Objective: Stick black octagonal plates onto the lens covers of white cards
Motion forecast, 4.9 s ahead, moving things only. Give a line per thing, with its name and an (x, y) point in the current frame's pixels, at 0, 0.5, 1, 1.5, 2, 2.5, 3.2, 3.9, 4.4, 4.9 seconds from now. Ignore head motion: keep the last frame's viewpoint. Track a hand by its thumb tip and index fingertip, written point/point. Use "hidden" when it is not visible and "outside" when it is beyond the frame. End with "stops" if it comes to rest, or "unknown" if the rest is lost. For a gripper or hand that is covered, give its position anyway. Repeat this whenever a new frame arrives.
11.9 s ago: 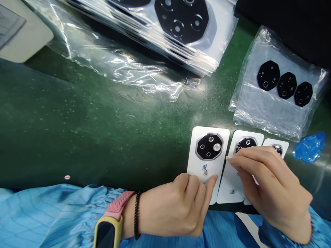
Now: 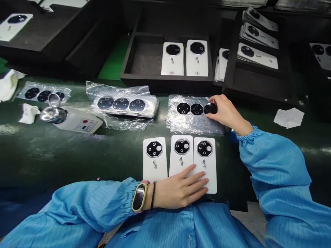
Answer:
black octagonal plate: (210, 109) (208, 109) (213, 131) (211, 144) (210, 144) (206, 147) stops
left hand: (199, 193)/(206, 188) (200, 196)/(208, 190) (197, 155)/(195, 159) (207, 152)/(199, 157) (209, 166)/(205, 168) (203, 169)/(204, 159) stops
right hand: (206, 115)/(206, 103) (211, 115)/(204, 106) (218, 138)/(214, 124) (222, 147)/(218, 136) (215, 136)/(213, 136) (207, 140)/(206, 140) (206, 140)/(204, 141) (208, 139)/(204, 143) (208, 139)/(202, 146) (206, 142)/(201, 150)

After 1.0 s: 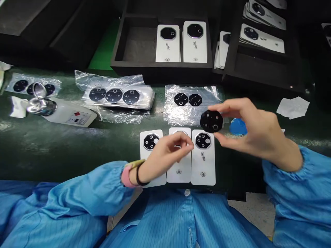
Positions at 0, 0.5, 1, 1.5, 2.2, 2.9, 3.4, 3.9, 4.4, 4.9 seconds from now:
black octagonal plate: (212, 121) (209, 135) (209, 136) (204, 140) stops
left hand: (194, 147)/(192, 151) (204, 143)/(196, 149) (207, 158)/(203, 160) (201, 161)/(202, 152) (202, 160)/(203, 151) (203, 161)/(203, 152) stops
right hand: (215, 128)/(211, 112) (220, 137)/(215, 125) (214, 128)/(211, 127) (205, 132)/(204, 131) (205, 132)/(203, 133) (206, 131)/(202, 135) (207, 131)/(200, 138) (204, 134)/(199, 143) (201, 138)/(196, 138) (220, 138)/(208, 136)

